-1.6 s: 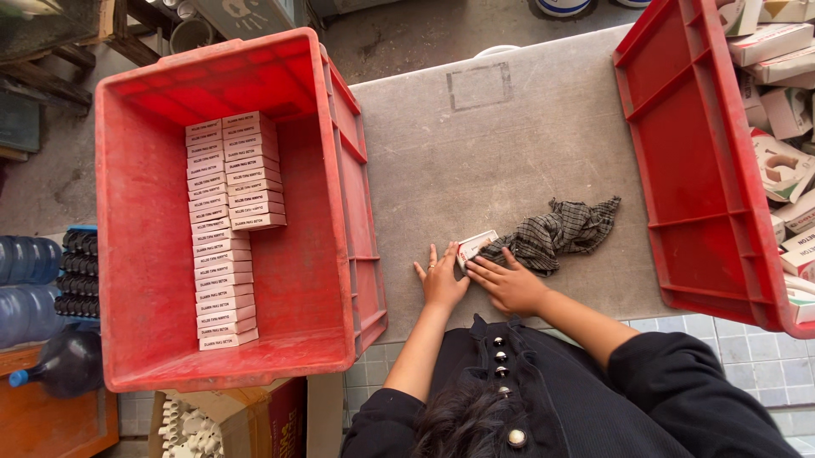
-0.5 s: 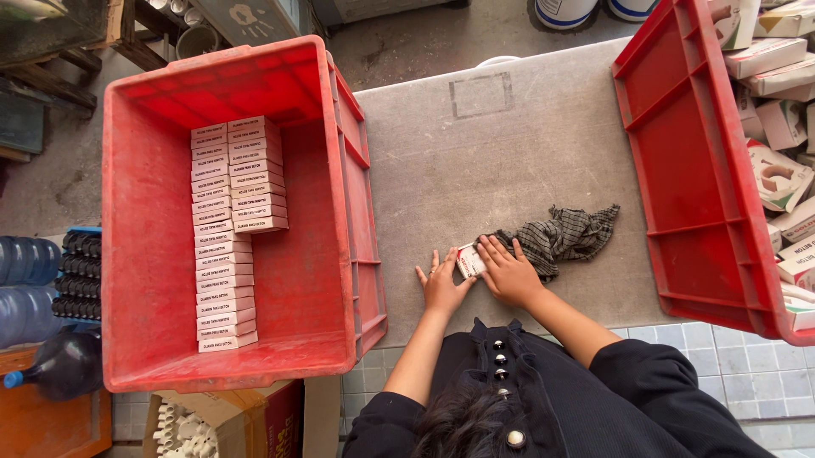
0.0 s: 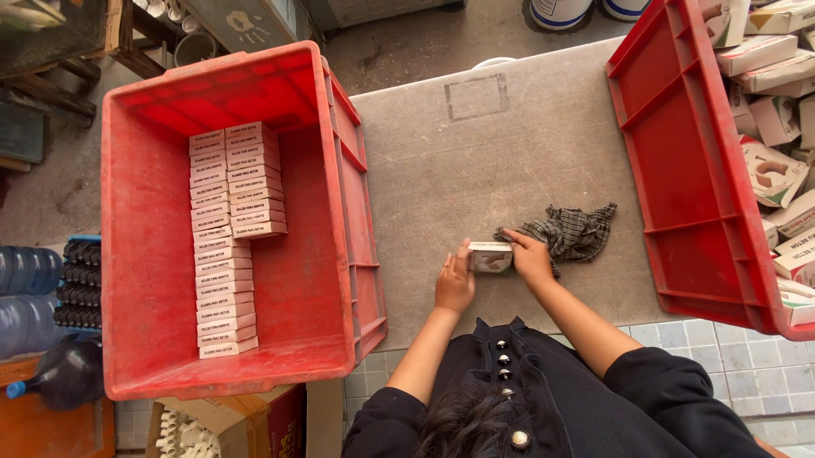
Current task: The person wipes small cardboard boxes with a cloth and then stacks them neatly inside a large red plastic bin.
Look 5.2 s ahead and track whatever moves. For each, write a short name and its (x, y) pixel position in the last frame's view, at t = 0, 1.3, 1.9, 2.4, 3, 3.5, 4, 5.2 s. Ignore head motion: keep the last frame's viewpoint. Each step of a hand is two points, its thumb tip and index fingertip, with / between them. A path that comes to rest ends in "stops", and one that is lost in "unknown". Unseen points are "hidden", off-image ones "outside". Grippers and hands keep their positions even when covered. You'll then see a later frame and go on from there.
small white printed cardboard box: (490, 256) (472, 235) (473, 235) (474, 233) (474, 236) (476, 229) (476, 233) (474, 244)
dark checkered cloth: (565, 234) (559, 233) (553, 233) (556, 232) (545, 235) (551, 232) (561, 230) (552, 236)
left hand: (471, 277)/(474, 250) (467, 249)/(458, 226) (464, 251)/(455, 226) (464, 248)/(456, 225) (464, 251)/(456, 226) (464, 251)/(459, 228) (467, 251)/(464, 232) (468, 275)/(447, 231)
right hand: (509, 251)/(498, 233) (487, 245)/(470, 222) (477, 265)/(459, 232) (496, 256)/(477, 223) (474, 278)/(451, 240) (483, 270)/(461, 233) (493, 243)/(487, 207) (472, 287)/(458, 261)

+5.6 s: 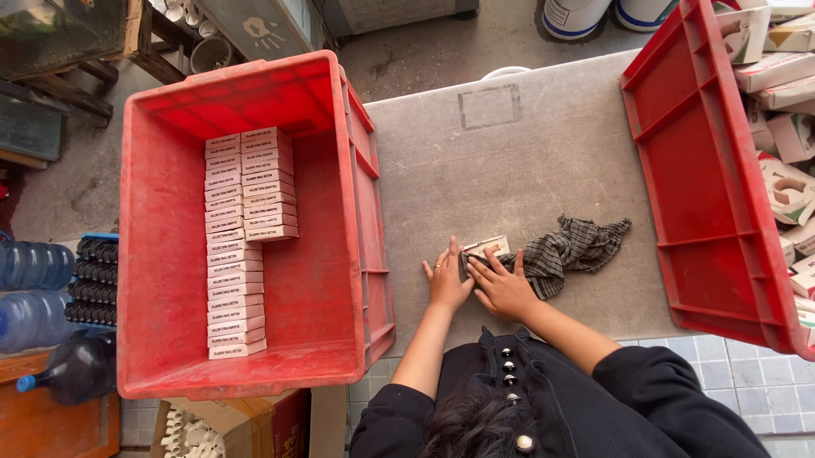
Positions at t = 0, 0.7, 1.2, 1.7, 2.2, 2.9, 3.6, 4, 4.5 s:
dark checkered cloth: (564, 251) (569, 244) (573, 245) (578, 247) (561, 251) (556, 253) (557, 250) (559, 253) (534, 253)
left hand: (478, 282)/(453, 237) (483, 287)/(455, 238) (482, 289)/(456, 242) (478, 281)/(484, 253) (472, 280)/(474, 263) (475, 279)/(456, 253) (477, 278)/(454, 245) (476, 272)/(463, 253) (469, 280)/(485, 267)
right hand: (471, 294)/(462, 268) (487, 275)/(485, 246) (512, 281)/(494, 252) (519, 257)/(496, 242) (486, 276)/(467, 271) (479, 288)/(453, 261) (485, 285)/(462, 258) (529, 247)/(515, 233) (508, 244)/(497, 236)

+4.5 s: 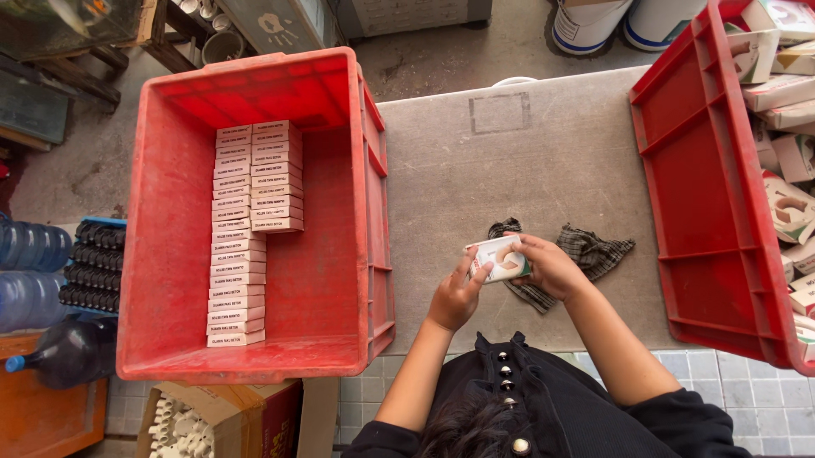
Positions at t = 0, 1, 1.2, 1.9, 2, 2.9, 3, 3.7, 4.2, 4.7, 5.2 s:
small white printed cardboard box: (498, 260) (251, 251) (255, 243) (266, 238) stops
small white printed cardboard box: (788, 209) (788, 209) (788, 209) (788, 209) (788, 209) (788, 209) (788, 209) (788, 209) (788, 209) (784, 215) outside
left hand: (475, 283)/(491, 270) (205, 236)/(203, 243) (211, 222)/(213, 230) (230, 227)/(239, 234) (235, 229)/(244, 235) (217, 234)/(241, 239) (218, 236)/(245, 251) (441, 135)/(439, 150) outside/(800, 187) (805, 175)/(727, 181) outside/(771, 154)
right hand: (515, 250)/(504, 242) (248, 234)/(256, 234) (255, 233)/(271, 219) (246, 221)/(279, 204) (250, 204)/(278, 201) (275, 193)/(294, 208) (279, 191)/(298, 208) (561, 169)/(546, 169) outside/(811, 254) (810, 197)/(795, 207) (811, 246)/outside

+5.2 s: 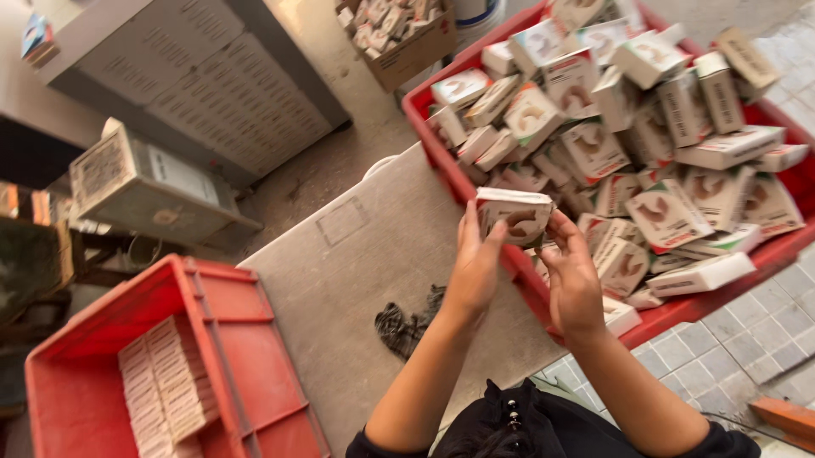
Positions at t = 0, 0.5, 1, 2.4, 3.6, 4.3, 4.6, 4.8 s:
dark checkered cloth: (410, 324) (410, 324) (444, 325) (436, 335) (442, 331) (433, 339) (441, 329) (451, 321)
small white printed cardboard box: (513, 218) (361, 394) (364, 391) (366, 379) stops
left hand: (504, 228)/(473, 208) (344, 398)/(342, 399) (353, 398)/(343, 393) (382, 410)/(335, 379) stops
right hand: (541, 261)/(554, 215) (357, 409)/(362, 379) (405, 342)/(391, 332) (393, 394)/(361, 364) (400, 408)/(366, 387) (392, 407)/(352, 401) (409, 368)/(387, 366) (410, 349)/(387, 332)

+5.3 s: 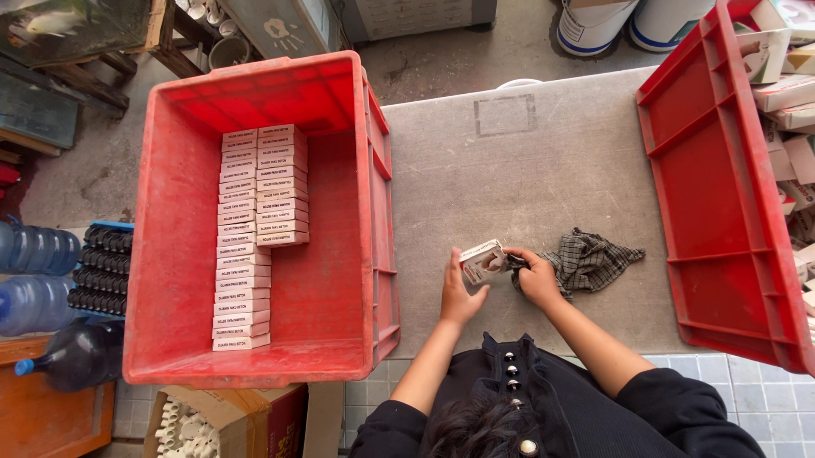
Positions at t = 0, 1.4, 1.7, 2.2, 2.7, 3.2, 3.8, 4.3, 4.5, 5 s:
dark checkered cloth: (585, 262) (577, 265) (584, 263) (580, 263) (584, 264) (572, 265) (574, 264) (574, 260) (568, 264) (576, 261)
left hand: (490, 293)/(454, 248) (486, 278)/(479, 259) (488, 279)/(480, 261) (487, 285)/(481, 269) (482, 286)/(481, 270) (482, 294)/(479, 272) (484, 301)/(463, 257) stops
right hand: (524, 275)/(498, 250) (492, 299)/(469, 269) (512, 290)/(498, 253) (498, 305)/(478, 270) (540, 268)/(533, 244) (527, 287)/(507, 273) (493, 297)/(486, 270) (495, 271)/(495, 245) (476, 298)/(464, 275) (486, 284)/(475, 266)

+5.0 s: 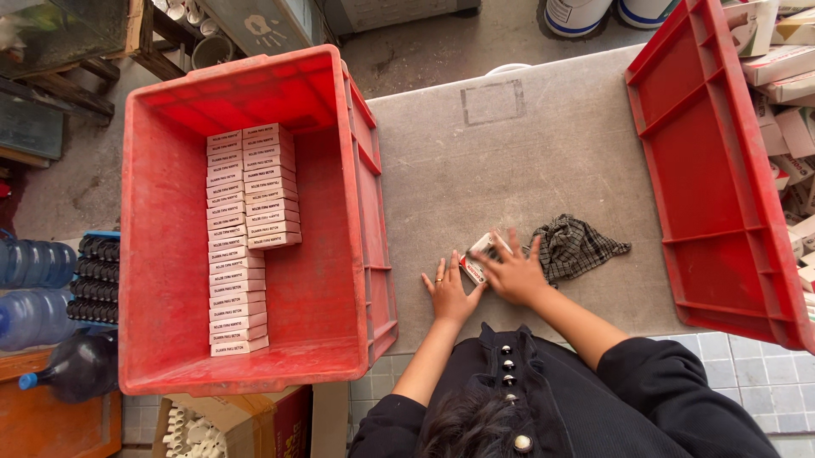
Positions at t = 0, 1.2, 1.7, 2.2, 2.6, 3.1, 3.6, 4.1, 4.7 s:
left hand: (486, 292)/(455, 253) (489, 292)/(454, 253) (488, 291)/(454, 253) (488, 292)/(454, 253) (487, 294)/(452, 253) (487, 295)/(455, 253) (487, 295)/(457, 253) (475, 284)/(469, 249) (462, 274)/(454, 259)
right hand: (481, 277)/(469, 259) (491, 289)/(485, 262) (477, 265)/(476, 239) (475, 270)/(474, 243) (490, 286)/(481, 257) (492, 276)/(490, 249) (483, 280)/(478, 252) (500, 251)/(496, 234) (504, 264)/(501, 236)

